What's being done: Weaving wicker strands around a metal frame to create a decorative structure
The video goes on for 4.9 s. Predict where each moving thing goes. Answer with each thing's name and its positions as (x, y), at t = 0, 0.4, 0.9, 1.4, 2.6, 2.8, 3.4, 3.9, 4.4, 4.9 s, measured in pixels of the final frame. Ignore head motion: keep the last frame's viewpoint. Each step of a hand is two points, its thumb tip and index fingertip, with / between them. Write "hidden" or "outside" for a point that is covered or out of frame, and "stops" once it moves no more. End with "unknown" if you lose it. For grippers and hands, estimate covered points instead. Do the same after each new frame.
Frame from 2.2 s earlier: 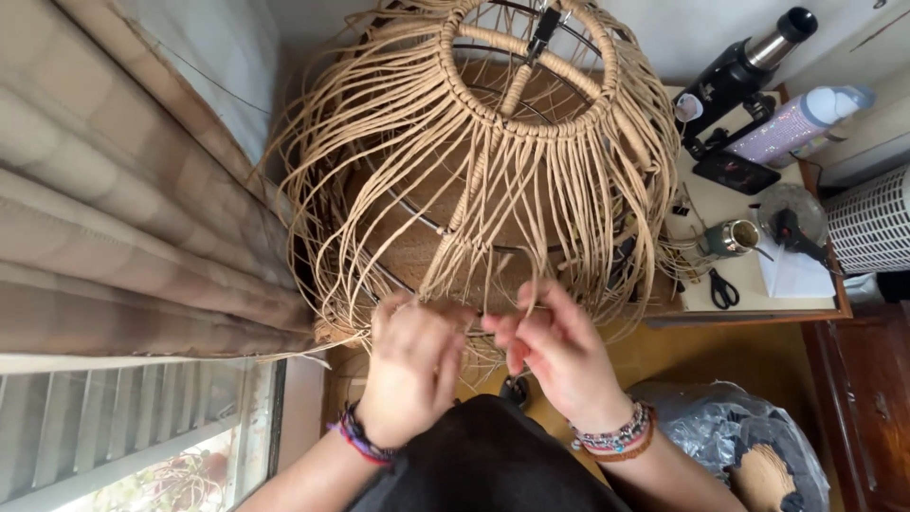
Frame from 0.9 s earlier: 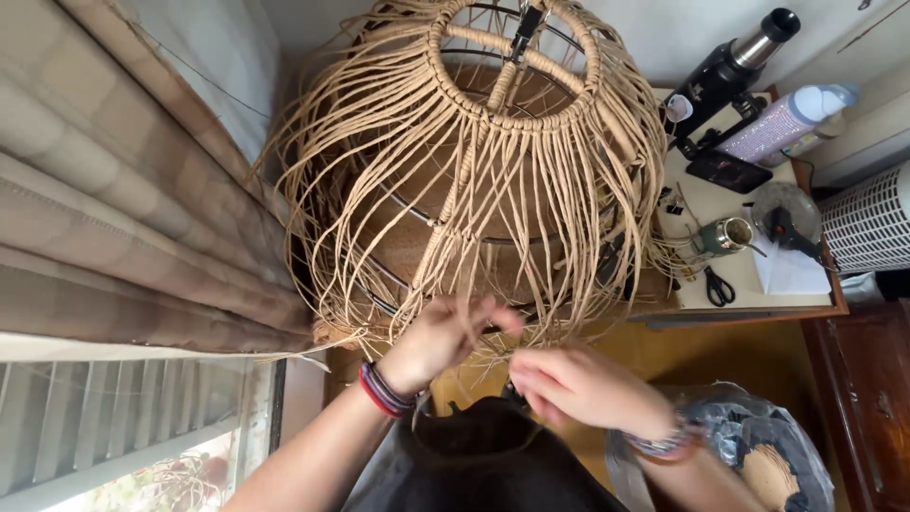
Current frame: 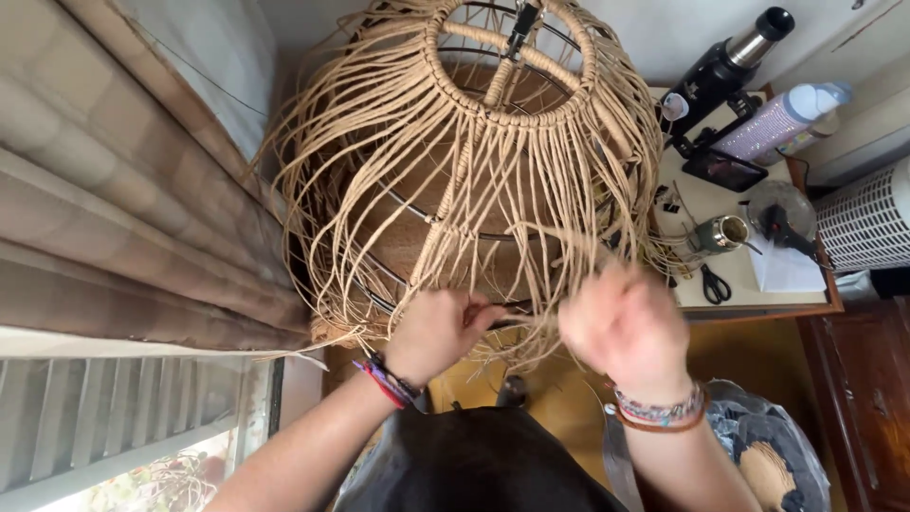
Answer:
tan wicker strand: (562, 242) (524, 217) (527, 232) (521, 246) (483, 353) (473, 343) (467, 278) stops
left hand: (494, 315)/(488, 321) (503, 329)/(483, 338) (496, 323)/(477, 338) (500, 328)/(487, 335) (493, 322)/(497, 328) (469, 297)/(487, 313) (467, 285)/(478, 309) (477, 285)/(486, 310) (473, 286)/(482, 313) (471, 287)/(482, 316)
right hand: (613, 296)/(589, 324) (587, 277)/(547, 264) (570, 269)/(528, 268) (555, 299)/(518, 287) (532, 362)/(523, 368) (521, 380)/(506, 370) (521, 182)/(508, 176) (518, 169)/(516, 170) (503, 161)/(510, 173) (479, 135)/(502, 138)

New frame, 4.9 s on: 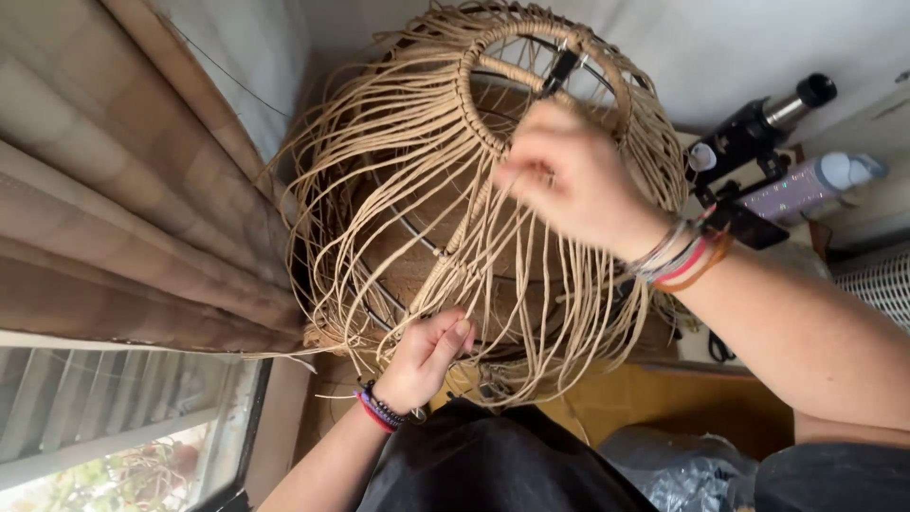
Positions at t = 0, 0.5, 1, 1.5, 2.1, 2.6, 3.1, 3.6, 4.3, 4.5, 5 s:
tan wicker strand: (466, 316) (461, 317) (458, 319) (461, 320) (460, 316) (452, 343) (468, 338) (453, 328) hidden hidden hidden
tan wicker strand: hidden hidden hidden hidden (484, 263) (473, 329) (489, 300) (633, 451) (636, 404) (645, 401) (636, 389)
left hand: (466, 322)/(473, 354) (460, 325)/(463, 355) (457, 326)/(461, 356) (456, 327)/(459, 356) (456, 324)/(460, 355) (457, 328)/(494, 327) (478, 333)/(476, 361) (448, 336)/(468, 330) (460, 335)/(445, 336) (471, 337)/(468, 303) (488, 318)/(481, 286)
right hand: (494, 171)/(517, 178) (533, 142)/(533, 164) (476, 238)/(478, 224) (541, 195)/(478, 159) (501, 210)/(506, 198) (502, 375)/(510, 379) (493, 264)/(478, 291) (557, 220)/(516, 175) (553, 205)/(515, 181) (564, 192)/(524, 175) (529, 245)/(473, 217)

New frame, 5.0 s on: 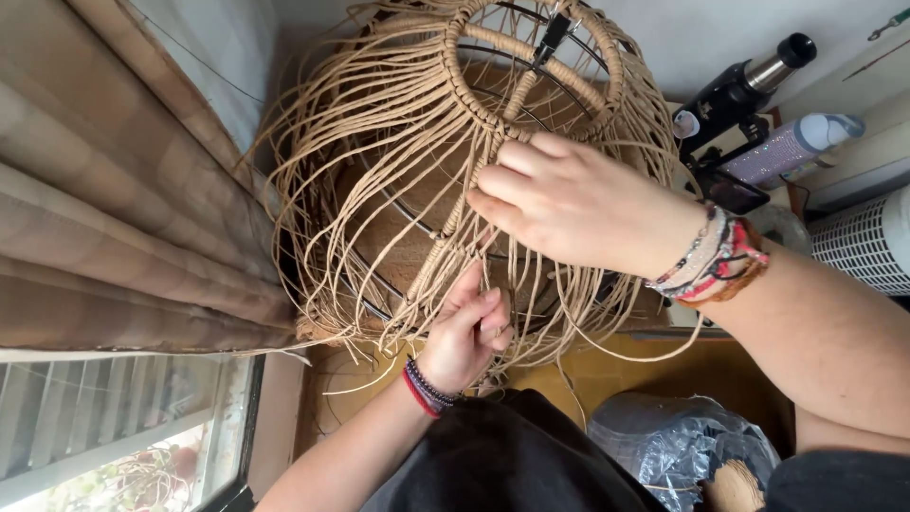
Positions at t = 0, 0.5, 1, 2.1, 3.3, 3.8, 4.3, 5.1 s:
tan wicker strand: (647, 358) (625, 170) (621, 176) (491, 359) (510, 429) (491, 410) (485, 407) (478, 400)
left hand: (492, 298)/(484, 267) (490, 299)/(498, 260) (492, 290)/(504, 280) (476, 314)/(493, 351) (465, 306)/(489, 302) (463, 313)/(460, 342) (464, 316)/(465, 346) (471, 315)/(456, 336)
right hand: (532, 221)/(474, 195) (505, 270)/(497, 243) (515, 335)/(510, 339) (516, 398)/(526, 405) (493, 316)/(506, 326) (479, 321)/(482, 319) (488, 270)/(493, 265) (494, 261)/(491, 263)

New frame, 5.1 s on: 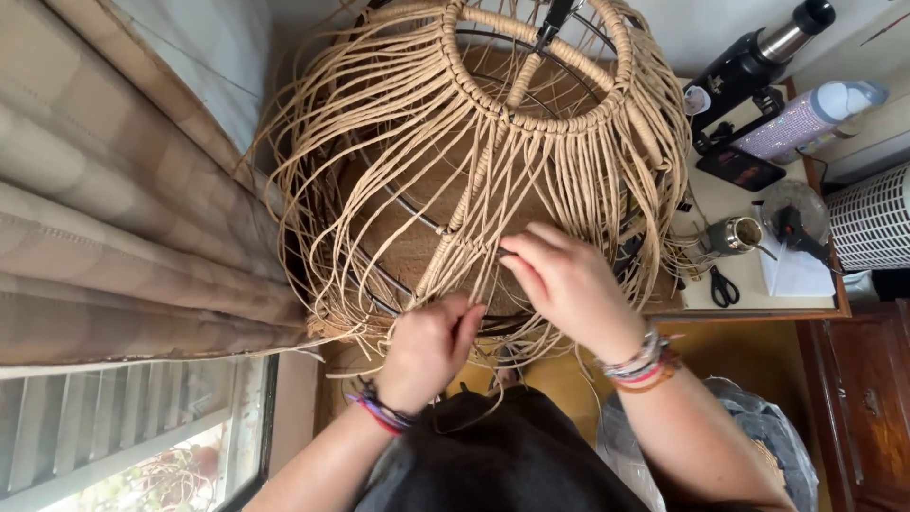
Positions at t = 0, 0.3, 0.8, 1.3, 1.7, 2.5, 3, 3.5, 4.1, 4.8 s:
tan wicker strand: (495, 398) (509, 407) (498, 405) (495, 280) (500, 280) (514, 394) (503, 305) (495, 273) (536, 290) (548, 281)
left hand: (483, 312)/(469, 333) (487, 320)/(474, 324) (511, 317)/(512, 345) (483, 301)/(488, 308) (516, 310)/(505, 323) (463, 323)/(468, 360) (499, 325)/(500, 344) (500, 286)/(508, 301) (525, 306)/(526, 304) (487, 301)/(520, 291)
right hand: (505, 256)/(501, 258) (500, 258)/(499, 263) (501, 260)/(494, 261) (499, 260)/(495, 257) (504, 255)/(498, 259) (490, 278)/(503, 278) (498, 291)/(505, 290) (483, 260)/(495, 255) (534, 283)/(541, 208) (603, 335)/(563, 321)

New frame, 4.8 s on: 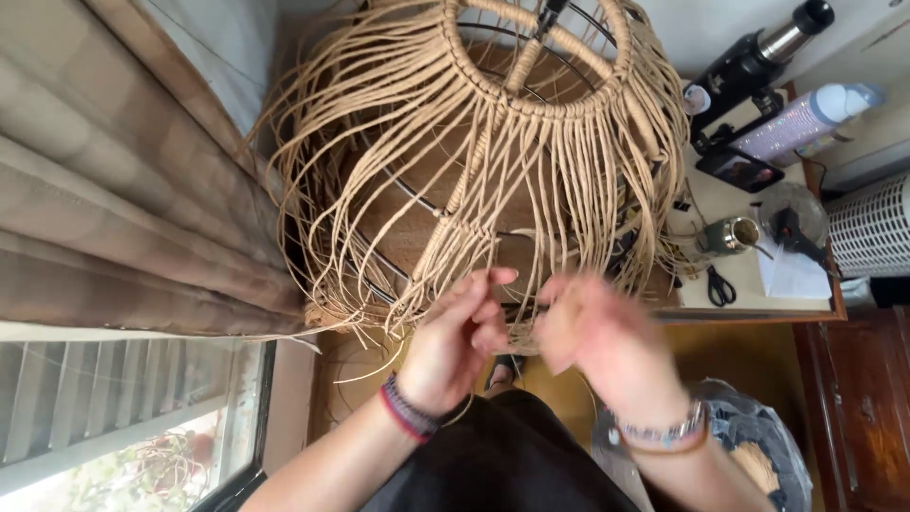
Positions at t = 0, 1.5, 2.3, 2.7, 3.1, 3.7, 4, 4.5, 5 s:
tan wicker strand: (537, 263) (493, 317) (548, 219) (535, 299) (505, 324) (561, 347) (534, 357) (518, 361) (464, 322)
left hand: (478, 284)/(511, 276) (491, 307)/(519, 338) (514, 327)/(485, 341) (511, 330)/(499, 349) (506, 309)/(499, 357) (521, 337)/(491, 354) (475, 304)/(487, 307) (495, 287)/(492, 338) (467, 294)/(488, 334)
right hand: (589, 313)/(550, 300) (543, 366)/(544, 389) (638, 292)/(588, 293) (539, 324)/(508, 308) (522, 362)/(506, 362) (549, 329)/(521, 308) (620, 416)/(558, 337) (542, 355)/(552, 363) (486, 287)/(458, 264)

